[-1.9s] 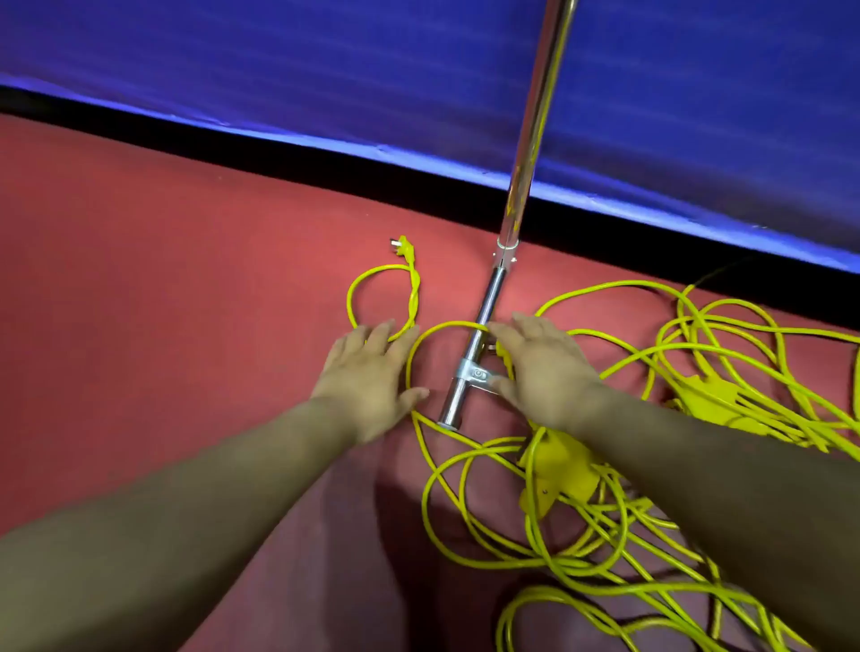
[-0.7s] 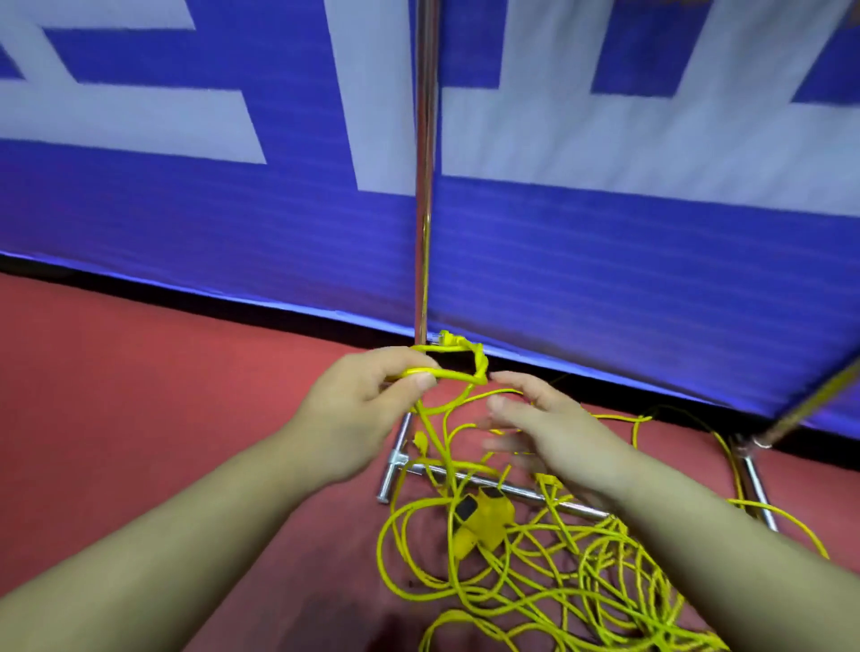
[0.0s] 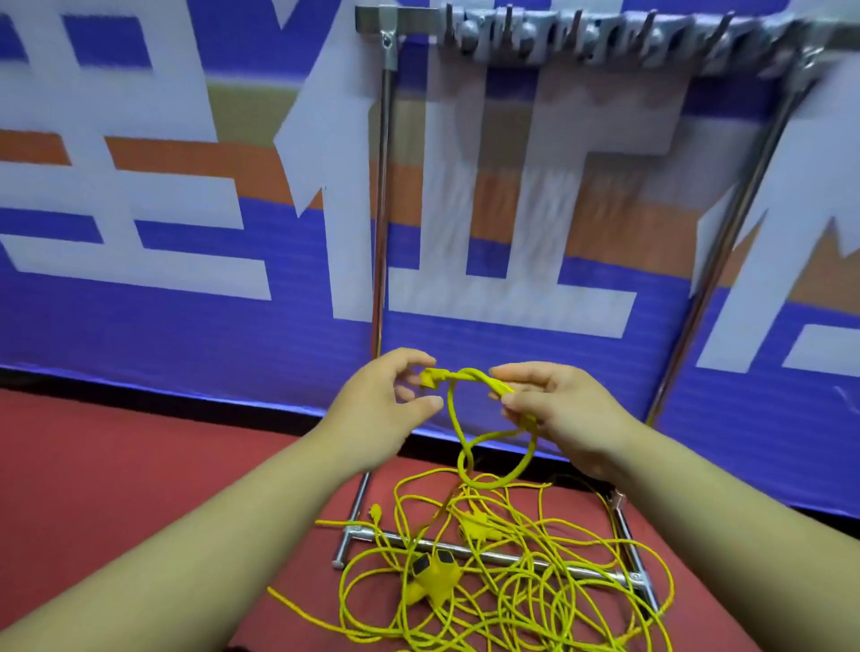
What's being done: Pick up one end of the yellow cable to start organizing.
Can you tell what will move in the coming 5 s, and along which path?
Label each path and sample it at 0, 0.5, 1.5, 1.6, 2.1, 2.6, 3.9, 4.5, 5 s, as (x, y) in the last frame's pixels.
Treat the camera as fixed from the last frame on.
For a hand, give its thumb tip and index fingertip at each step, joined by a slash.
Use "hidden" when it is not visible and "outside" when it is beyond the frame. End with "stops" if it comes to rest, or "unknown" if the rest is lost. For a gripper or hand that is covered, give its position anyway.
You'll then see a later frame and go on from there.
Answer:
yellow extension cable: (477, 376) (523, 375) (529, 398) (533, 403) (515, 406) (510, 400) (492, 403) (493, 395) (500, 396)
left hand: (438, 397)/(437, 363) (481, 377)/(496, 389) (505, 402)/(509, 396) (510, 406)/(515, 396) (479, 426)/(500, 412) (476, 405)/(479, 397) (432, 373)/(440, 369) (466, 381)/(481, 377) (471, 385)/(483, 380)
right hand: (507, 405)/(492, 379) (552, 392)/(549, 376) (552, 413)/(546, 399) (557, 409)/(548, 393) (531, 413)/(534, 406) (531, 406)/(526, 396) (515, 417)/(506, 406) (501, 419)/(506, 383) (502, 412)/(488, 394)

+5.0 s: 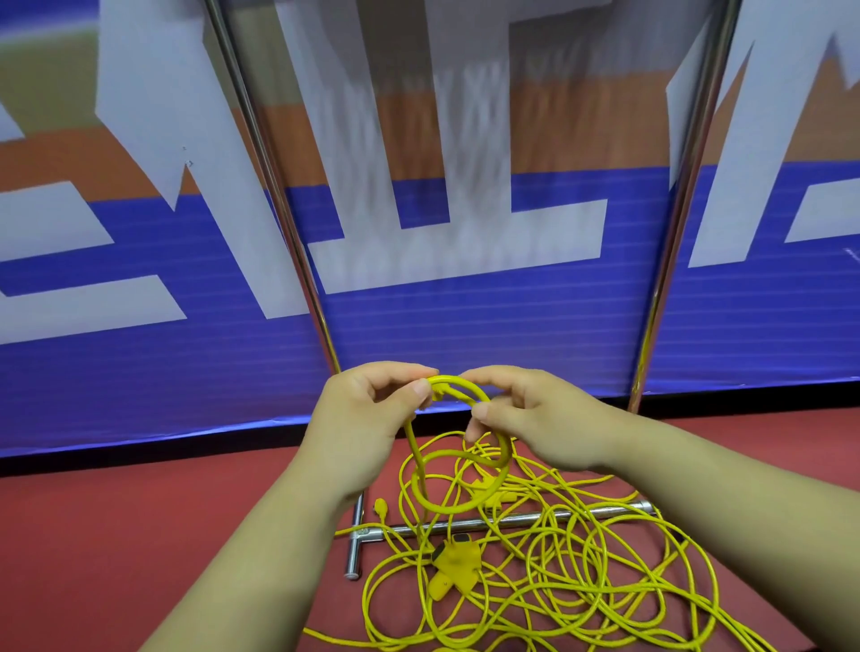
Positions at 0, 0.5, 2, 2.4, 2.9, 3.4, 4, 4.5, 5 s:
yellow extension cable: (464, 384) (463, 366) (461, 367) (384, 442) (391, 444) (401, 346) (448, 373) (476, 341) (482, 302)
left hand: (422, 382)/(436, 372) (409, 378)/(422, 368) (425, 398)/(438, 388) (384, 365)/(390, 342) (363, 370)/(365, 347) (362, 359)/(372, 352) (394, 379)/(405, 368) (435, 472)/(435, 462) (443, 430)/(451, 432)
right hand: (470, 405)/(448, 385) (491, 383)/(473, 342) (504, 368)/(511, 334) (462, 475)/(456, 447) (462, 478)/(458, 449) (512, 430)/(507, 417) (489, 392)/(472, 380) (569, 316)/(556, 309) (602, 310)/(601, 295)

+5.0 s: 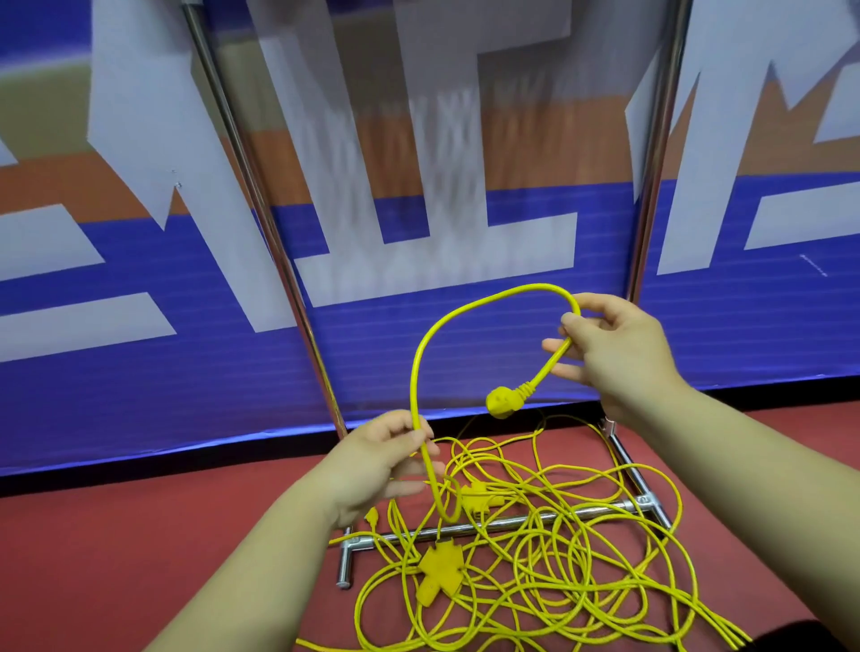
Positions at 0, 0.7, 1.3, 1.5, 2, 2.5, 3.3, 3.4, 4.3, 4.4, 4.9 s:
yellow extension cable: (457, 312) (421, 325) (437, 298) (436, 297) (435, 325) (429, 340) (487, 413) (489, 413) (414, 404) (433, 432) (438, 400)
left hand: (423, 434)/(431, 436) (354, 372)/(375, 356) (434, 421)/(413, 370) (441, 430)/(415, 373) (400, 406)/(400, 368) (357, 386)/(377, 369) (370, 447)/(370, 473) (366, 428)/(374, 447) (404, 425)/(400, 442) (419, 445)/(414, 462) (411, 423)/(413, 430)
right hand: (567, 317)/(565, 304) (488, 376)/(487, 367) (501, 349)/(507, 340) (501, 349)/(507, 342) (471, 410)/(463, 376) (462, 408)/(446, 407) (578, 323)/(570, 320) (573, 325)/(565, 320) (464, 381)/(453, 343) (447, 393)/(429, 355) (464, 364)/(458, 367)

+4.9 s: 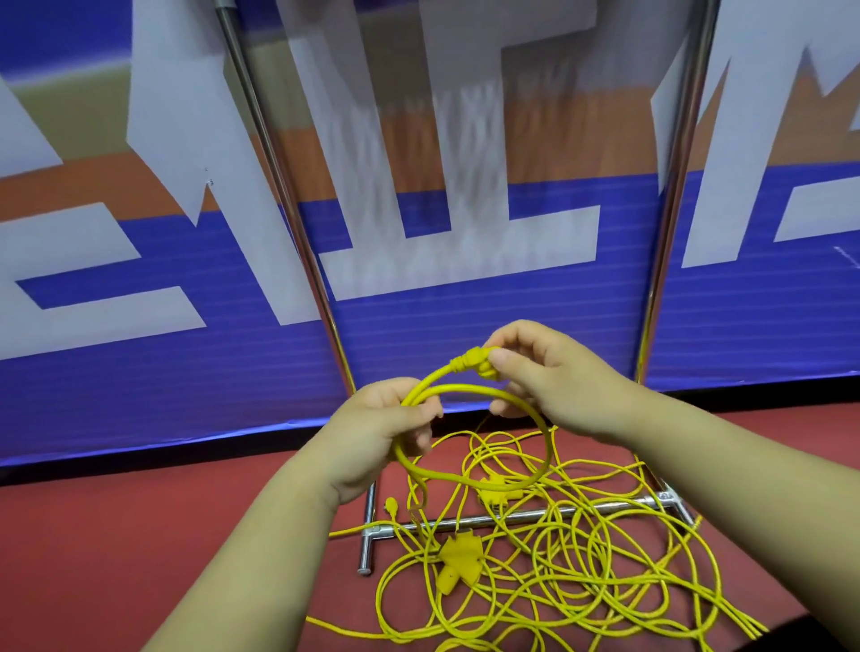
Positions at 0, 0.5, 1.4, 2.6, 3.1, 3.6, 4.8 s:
yellow extension cable: (464, 389) (478, 432) (496, 391) (473, 332) (462, 337) (465, 362) (402, 423)
left hand: (438, 410)/(440, 417) (464, 435)/(459, 423) (418, 345)/(439, 355) (422, 353)/(431, 372) (419, 360)/(428, 375) (410, 375)/(432, 385) (273, 316)/(296, 340)
right hand: (490, 354)/(484, 356) (538, 302)/(526, 317) (569, 293)/(555, 308) (529, 322)/(507, 333) (516, 338)/(505, 320) (518, 361)/(517, 346) (404, 504)/(424, 485)

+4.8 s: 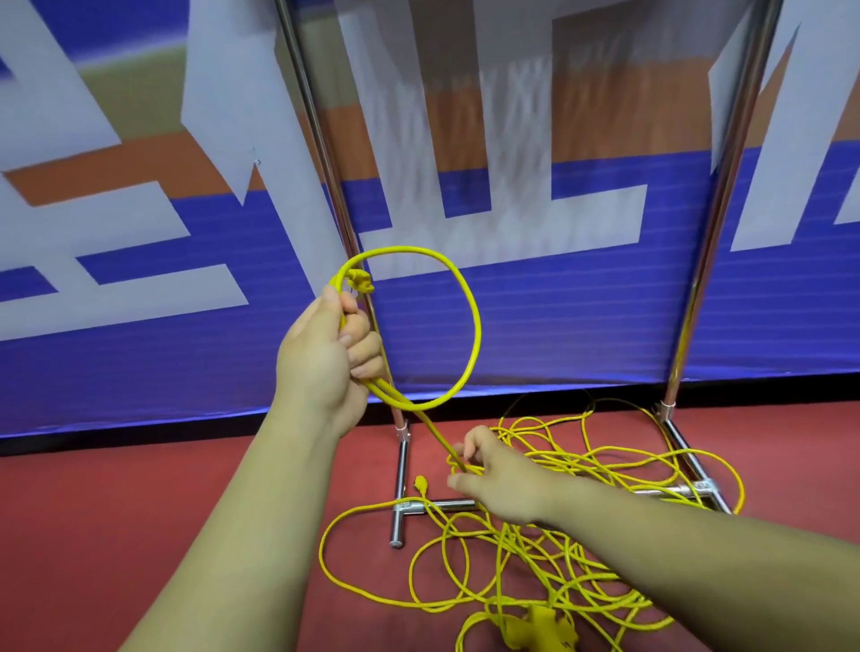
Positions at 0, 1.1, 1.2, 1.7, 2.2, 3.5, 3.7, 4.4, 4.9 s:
yellow extension cable: (450, 394) (470, 393) (474, 394) (505, 386) (489, 385) (519, 305) (524, 320) (548, 411) (600, 220)
left hand: (333, 285)/(356, 307) (368, 322)/(376, 351) (374, 326)/(380, 357) (391, 342)/(401, 359) (474, 391)/(472, 415) (455, 310)/(469, 324) (473, 319)/(483, 333) (515, 498)/(529, 478) (430, 277)/(454, 280)
right hand: (447, 475)/(466, 458) (539, 392)/(546, 381) (540, 394)/(550, 381) (551, 379)/(560, 370) (500, 416)/(506, 351) (551, 340)/(551, 312) (548, 364)/(542, 341) (648, 244)/(644, 243) (748, 180)/(735, 186)

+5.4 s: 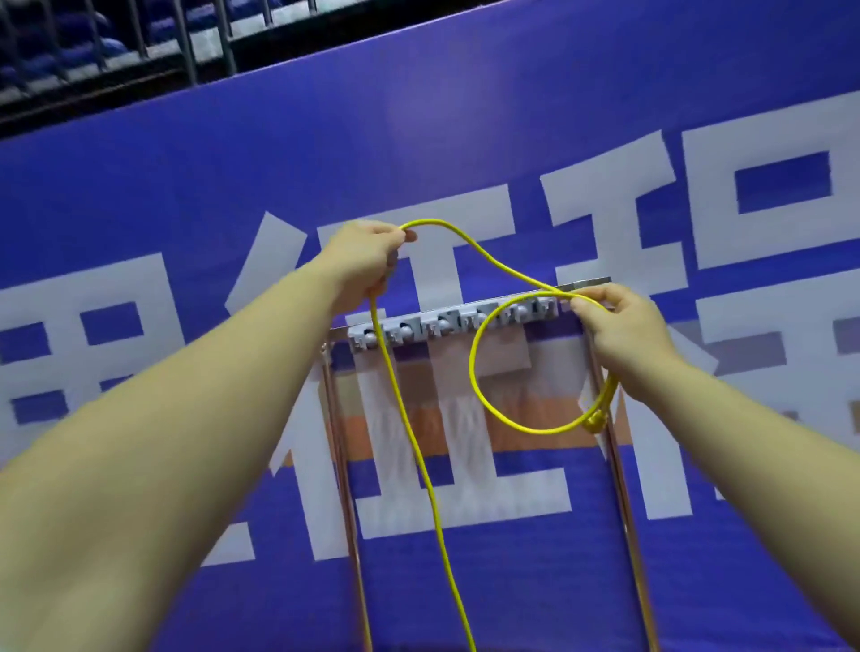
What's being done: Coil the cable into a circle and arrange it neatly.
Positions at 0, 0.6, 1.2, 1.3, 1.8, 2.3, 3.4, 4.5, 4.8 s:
yellow extension cable: (497, 309) (512, 548) (493, 610) (491, 599) outside outside (403, 636) (384, 603) (416, 620)
left hand: (395, 236)/(417, 242) (427, 553)/(440, 538) (482, 597)/(486, 578) (500, 622)/(504, 620) (426, 547)/(431, 571) (423, 574)/(415, 604) (401, 568)/(403, 587) (327, 571)/(332, 583) (361, 583)/(359, 610)
right hand: (577, 295)/(570, 297) (545, 559)/(539, 565) (513, 580)/(504, 584) (510, 572)/(505, 575) (508, 618)/(530, 616) (482, 614)/(494, 556) (466, 620)/(470, 618) (448, 647)/(453, 645) (490, 579)/(487, 577)

